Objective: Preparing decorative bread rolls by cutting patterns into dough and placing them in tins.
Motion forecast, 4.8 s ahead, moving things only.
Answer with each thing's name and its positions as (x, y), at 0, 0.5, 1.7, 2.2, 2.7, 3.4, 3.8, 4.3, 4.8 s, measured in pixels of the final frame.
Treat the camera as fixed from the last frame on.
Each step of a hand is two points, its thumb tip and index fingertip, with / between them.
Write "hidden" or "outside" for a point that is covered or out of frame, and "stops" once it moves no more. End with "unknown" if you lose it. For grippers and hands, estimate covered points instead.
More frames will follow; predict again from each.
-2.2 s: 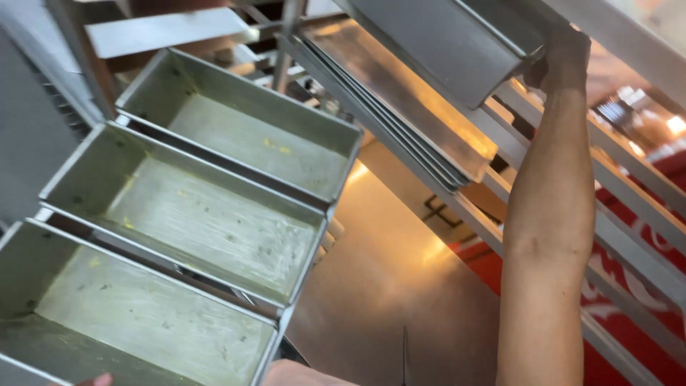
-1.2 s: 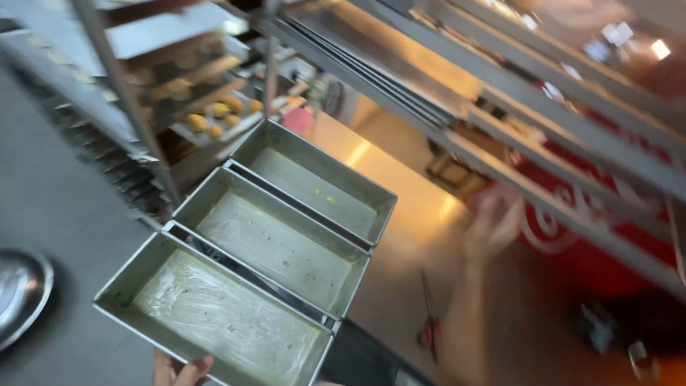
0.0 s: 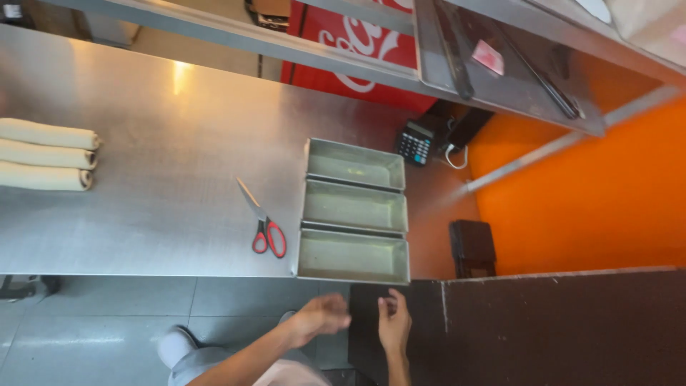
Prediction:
red-handled scissors: (263, 222) (241, 227) (247, 218) stops
rolled dough log with dark filling: (41, 177) (41, 177) (126, 216) (156, 185) (144, 220) (156, 221) (154, 221) (152, 219) (163, 219)
left hand: (348, 321)/(345, 300) outside/(2, 225) (56, 192)/(55, 182) (130, 153)/(120, 129) (94, 249)/(78, 206) (125, 228)/(134, 199) (103, 226)/(113, 205) (96, 226)/(106, 204) (122, 234)/(138, 202)
right hand: (382, 301)/(389, 291) (256, 243)/(259, 238) (135, 229)/(131, 200) (130, 154)/(149, 133) (112, 249)/(122, 217) (164, 233)/(164, 209) (151, 227)/(144, 208) (152, 229)/(147, 207) (198, 227)/(221, 197)

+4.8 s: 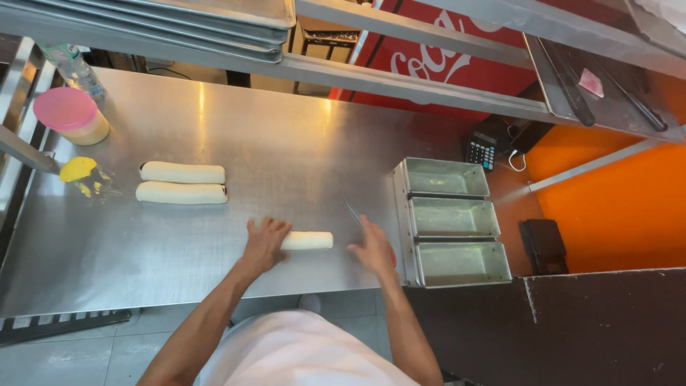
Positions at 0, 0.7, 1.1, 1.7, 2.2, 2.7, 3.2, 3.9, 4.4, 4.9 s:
red-handled scissors: (367, 231) (376, 226) (312, 237) (274, 241) (274, 230) (294, 235) (271, 236) (294, 236) (277, 235) (283, 230)
rolled dough log with dark filling: (295, 240) (297, 238) (288, 241) (274, 240) (270, 243) (283, 242) (267, 242) (285, 241) (274, 242) (276, 240)
left hand: (283, 258)/(290, 228) (268, 253)/(273, 227) (263, 253)/(266, 234) (245, 248)/(243, 227) (252, 236)/(250, 220) (246, 247)/(243, 238) (236, 250)/(235, 228) (244, 238)/(246, 232) (243, 244)/(238, 230) (242, 256)/(240, 242)
right hand: (350, 246)/(363, 218) (385, 242)/(388, 230) (327, 267)/(326, 231) (288, 268)/(283, 237) (291, 241)/(284, 226) (314, 259)/(304, 231) (289, 256)/(279, 229) (312, 261)/(304, 233) (294, 259)/(287, 230) (301, 251)/(295, 224)

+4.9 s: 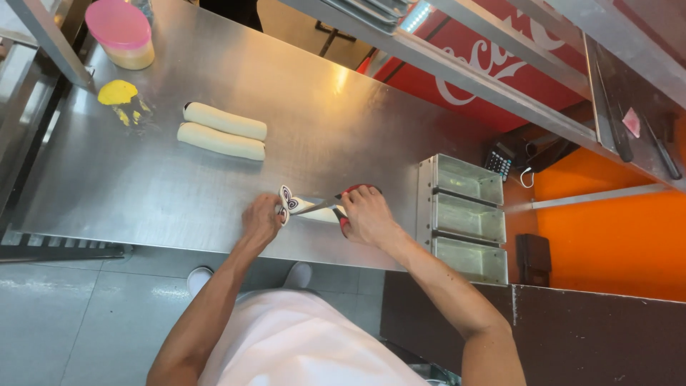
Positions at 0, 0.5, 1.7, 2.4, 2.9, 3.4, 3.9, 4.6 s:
red-handled scissors: (331, 202) (357, 195) (343, 201) (353, 209) (364, 201) (363, 212) (354, 197) (366, 213)
rolled dough log with dark filling: (315, 209) (318, 213) (321, 214) (327, 211) (322, 212) (326, 211) (321, 211) (331, 212)
left hand: (280, 218)/(280, 205) (290, 215)/(293, 205) (297, 211)/(299, 193) (295, 226)/(301, 195) (297, 216)/(305, 200) (302, 225)/(302, 222) (309, 211)/(312, 189) (303, 228)/(312, 199)
right hand: (348, 225)/(346, 198) (374, 215)/(370, 192) (361, 215)/(355, 200) (366, 236)/(365, 207) (383, 218)/(376, 199) (376, 239)/(374, 211) (371, 207)/(366, 196) (379, 239)/(378, 211)

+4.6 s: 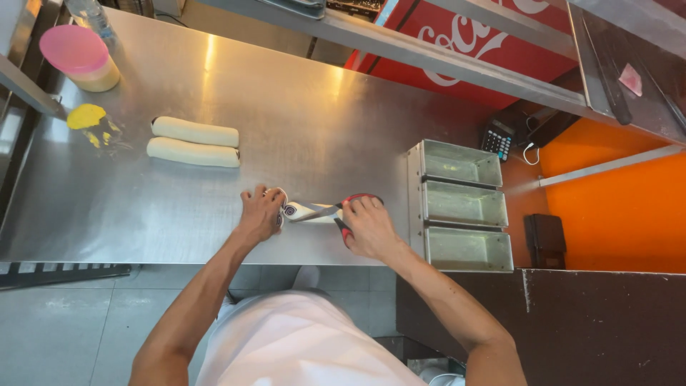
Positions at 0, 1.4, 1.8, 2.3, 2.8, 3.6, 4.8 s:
red-handled scissors: (333, 209) (331, 209) (330, 210) (342, 196) (357, 215) (337, 209) (357, 224)
left hand: (276, 231)/(283, 200) (295, 224)/(294, 202) (293, 225)/(293, 200) (297, 216)/(297, 194) (295, 221)/(297, 194) (293, 224)/(302, 195) (293, 235)/(293, 236)
right hand: (350, 236)/(345, 206) (351, 233)/(344, 203) (350, 235)/(345, 204) (362, 206)/(355, 193) (373, 240)/(371, 210) (356, 233)/(351, 203) (373, 249)/(372, 219)

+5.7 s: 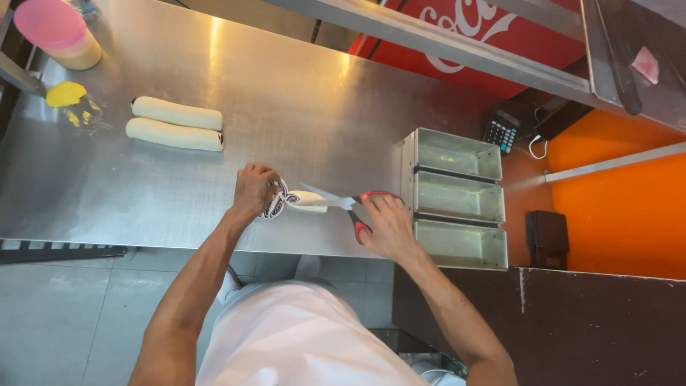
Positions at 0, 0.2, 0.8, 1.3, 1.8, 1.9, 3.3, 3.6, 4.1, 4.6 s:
red-handled scissors: (346, 203) (336, 207) (331, 187) (352, 206) (330, 205) (326, 201) (336, 202) (341, 187) (368, 207) (348, 209)
left hand: (276, 189)/(277, 180) (275, 209)/(281, 186) (282, 198)/(292, 180) (283, 212)/(286, 207) (264, 226)/(269, 221) (265, 226)/(269, 220) (276, 214)/(284, 184) (292, 205)/(303, 183) (288, 213)/(293, 208) (284, 221)/(287, 212)
right hand: (362, 230)/(363, 198) (351, 235)/(353, 204) (352, 201)/(344, 186) (368, 235)/(369, 204) (345, 233)/(346, 202) (346, 225)/(344, 195) (352, 228)/(352, 197) (363, 200)/(357, 187) (385, 234)/(386, 205) (361, 235)/(363, 206)

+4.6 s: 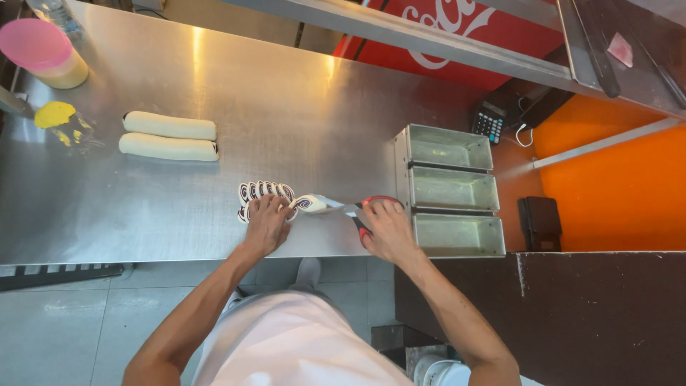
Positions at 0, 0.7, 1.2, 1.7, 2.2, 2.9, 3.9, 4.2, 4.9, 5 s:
red-handled scissors: (350, 209) (371, 189) (359, 211) (350, 195) (383, 207) (357, 207) (370, 212) (361, 196) stops
left hand: (287, 226)/(289, 217) (297, 199)/(295, 177) (291, 219)/(299, 192) (306, 206)/(314, 187) (309, 223)/(308, 221) (318, 214)/(324, 195) (325, 209)/(331, 200) (319, 204)/(324, 197) (310, 235)/(312, 229) (311, 234)/(309, 232)
right hand: (365, 233)/(364, 204) (388, 212)/(387, 187) (375, 237)/(376, 207) (370, 210)/(364, 194) (400, 233)/(401, 206) (375, 230)/(372, 203) (385, 235)/(387, 207) (381, 208)/(376, 192) (324, 209)/(324, 204) (323, 206)/(319, 202)

